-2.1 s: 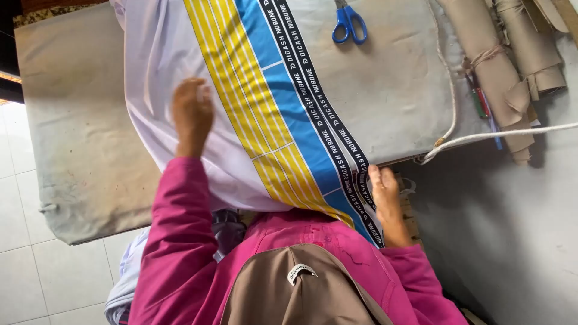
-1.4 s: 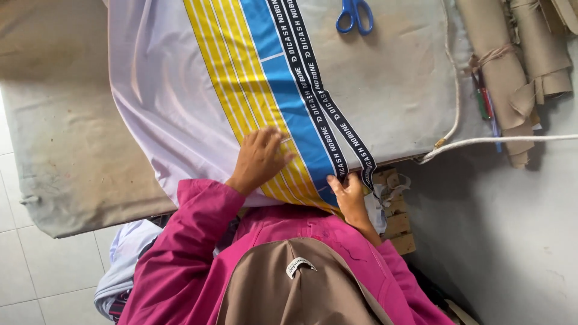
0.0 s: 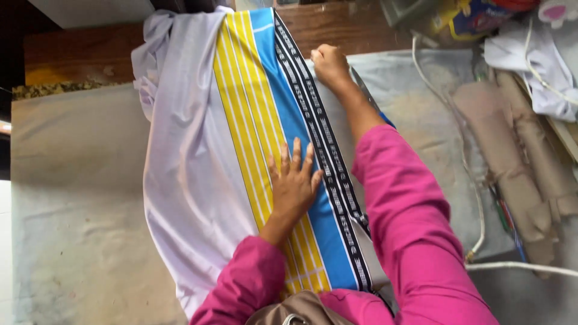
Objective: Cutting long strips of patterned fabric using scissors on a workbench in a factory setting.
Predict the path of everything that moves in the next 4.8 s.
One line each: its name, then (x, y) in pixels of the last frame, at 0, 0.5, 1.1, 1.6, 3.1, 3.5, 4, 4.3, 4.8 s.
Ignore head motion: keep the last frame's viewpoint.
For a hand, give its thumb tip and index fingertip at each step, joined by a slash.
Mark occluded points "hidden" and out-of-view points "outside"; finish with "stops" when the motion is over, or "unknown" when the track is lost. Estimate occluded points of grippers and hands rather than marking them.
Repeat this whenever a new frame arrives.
blue-handled scissors: (373, 103) (373, 103) (373, 103) (373, 103) (386, 274) (379, 268) (371, 255) (370, 253) (366, 248)
white fabric with yellow, blue and black stripes: (253, 153) (243, 149) (254, 165) (266, 200) (262, 213) (262, 201) stops
left hand: (323, 171)/(312, 145) (319, 168)/(309, 142) (284, 151)/(277, 138) (334, 217)/(326, 189) (322, 174)/(309, 150) (323, 170)/(312, 146) stops
right hand: (314, 51)/(316, 63) (305, 14)/(310, 12) (363, 203)/(374, 194) (392, 263)/(402, 260) (397, 300)/(383, 305) (387, 289)/(377, 299) (370, 278)/(376, 289) (372, 274)/(369, 283) (363, 270)/(369, 281)

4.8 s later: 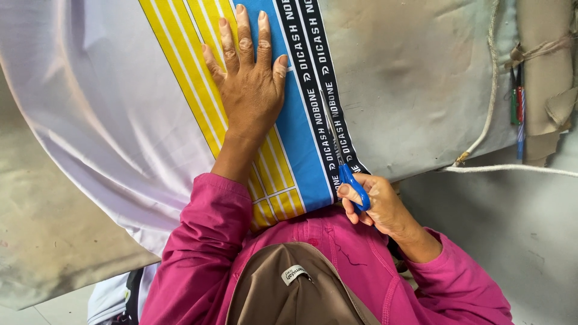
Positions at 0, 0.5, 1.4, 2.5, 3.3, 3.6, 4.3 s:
blue-handled scissors: (343, 162) (335, 152) (329, 135) (321, 111) (315, 84) (313, 80) (309, 62)
white fabric with yellow, blue and black stripes: (199, 113) (194, 118) (191, 116) (189, 110) (188, 99) stops
right hand: (339, 188)/(344, 198) (333, 175)/(335, 185) (329, 156)/(329, 168) (321, 132)/(323, 146) (317, 103)/(317, 120) (313, 103)/(317, 118) (307, 80)/(311, 100)

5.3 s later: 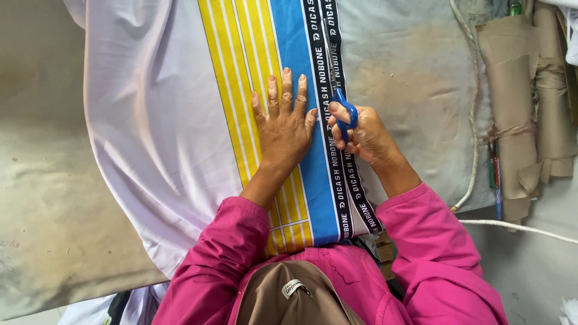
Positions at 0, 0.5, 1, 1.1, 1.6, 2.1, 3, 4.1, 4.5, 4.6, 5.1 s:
blue-handled scissors: (338, 90) (336, 74) (333, 58) (333, 56) (333, 44) (371, 62) (430, 110) stops
white fabric with yellow, blue and black stripes: (230, 126) (229, 125) (230, 128) (229, 128) (229, 124) (230, 131) (244, 152) (269, 184) (280, 186) (274, 185) (265, 178)
left hand: (315, 109)/(305, 78) (315, 109)/(306, 77) (315, 108)/(306, 77) (315, 108)/(306, 77) (315, 107)/(306, 76) (315, 108)/(306, 77) (130, 164)/(105, 163) (156, 211)/(144, 204) (172, 293)/(166, 294) (179, 307)/(171, 306) (220, 269)/(214, 258)
right hand: (331, 101)/(328, 121) (330, 84)/(325, 108) (330, 68)/(323, 94) (328, 67)/(324, 92) (327, 53)/(322, 82) (362, 80)/(362, 88) (350, 198)/(361, 188) (399, 248)/(405, 244) (399, 281)/(400, 277) (394, 288)/(394, 286) (368, 257)/(372, 245)

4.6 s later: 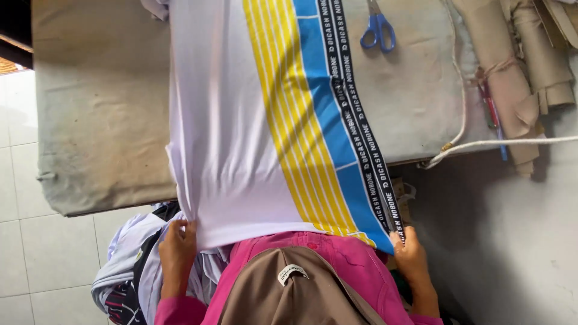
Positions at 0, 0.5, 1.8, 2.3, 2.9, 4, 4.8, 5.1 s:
blue-handled scissors: (376, 16) (376, 16) (376, 16) (376, 16) (388, 34) (392, 39) (360, 120) (361, 121)
white fabric with yellow, blue and black stripes: (273, 126) (265, 120) (268, 112) (265, 88) (258, 72) (253, 85) (254, 92) (254, 94)
left hand: (192, 224)/(186, 226) (219, 164)/(216, 157) (348, 118)/(346, 93) (316, 59)/(310, 37) (310, 52)/(302, 29) (313, 57)/(304, 33) stops
right hand: (394, 234)/(397, 236) (362, 194)/(367, 188) (404, 167)/(402, 163) (347, 110)/(348, 104) (386, 63)/(393, 67) (400, 75)/(397, 77) (372, 153)/(366, 166) (373, 154)/(366, 167)

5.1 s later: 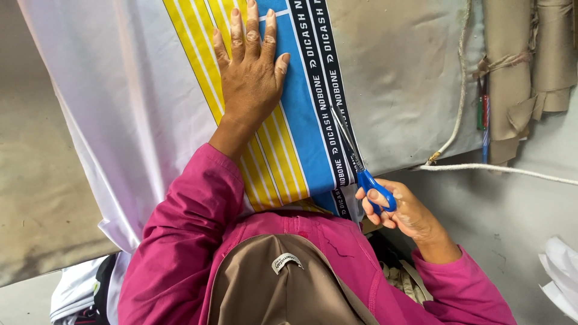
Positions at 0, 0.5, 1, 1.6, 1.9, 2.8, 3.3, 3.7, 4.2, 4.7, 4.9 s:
blue-handled scissors: (361, 171) (352, 163) (348, 153) (343, 144) (340, 127) (335, 108) (332, 89) (330, 81) (327, 66) (323, 48) (322, 42)
white fabric with yellow, blue and black stripes: (208, 113) (205, 115) (204, 115) (205, 115) (202, 112) (201, 109) (202, 110) (200, 110) (199, 109) (201, 102) (196, 96)
right hand: (369, 192)/(357, 197) (353, 184)/(349, 190) (352, 172)/(343, 179) (343, 164)/(341, 172) (343, 144)/(335, 155) (333, 127)/(333, 139) (333, 105)/(326, 121) (331, 98)/(323, 114) (325, 82)/(321, 100) (321, 62)/(315, 85) (319, 57)/(316, 80)

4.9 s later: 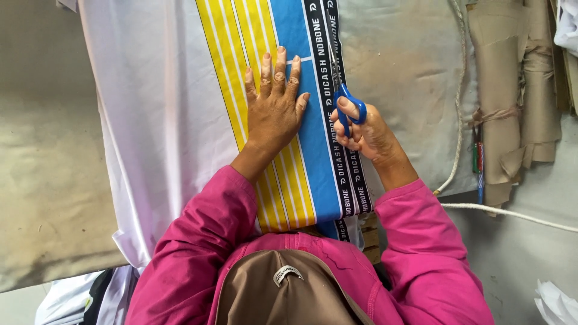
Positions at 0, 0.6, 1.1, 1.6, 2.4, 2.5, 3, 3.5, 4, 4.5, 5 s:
blue-handled scissors: (340, 86) (338, 67) (336, 53) (335, 41) (385, 37) (393, 37) (401, 38) stops
white fabric with yellow, blue and black stripes: (226, 122) (227, 119) (228, 116) (226, 114) (228, 108) (227, 107) (238, 109) (242, 132) (247, 140) (262, 149) (255, 171)
left hand: (308, 94)/(298, 58) (308, 94)/(299, 58) (306, 92)/(300, 59) (306, 91)/(300, 58) (307, 91)/(300, 59) (307, 91)/(300, 59) (229, 94)/(225, 73) (146, 172)/(122, 168) (111, 161)/(115, 159) (130, 207)/(132, 211) (169, 279)/(160, 284)
right hand: (339, 99)/(333, 117) (336, 79)/(330, 100) (334, 61)/(323, 87) (333, 49)/(323, 76) (378, 60)/(383, 60) (388, 73)/(406, 56) (361, 191)/(365, 195) (359, 214)/(370, 210) (349, 209)/(344, 213) (383, 241)/(374, 241) (386, 276)/(380, 278)

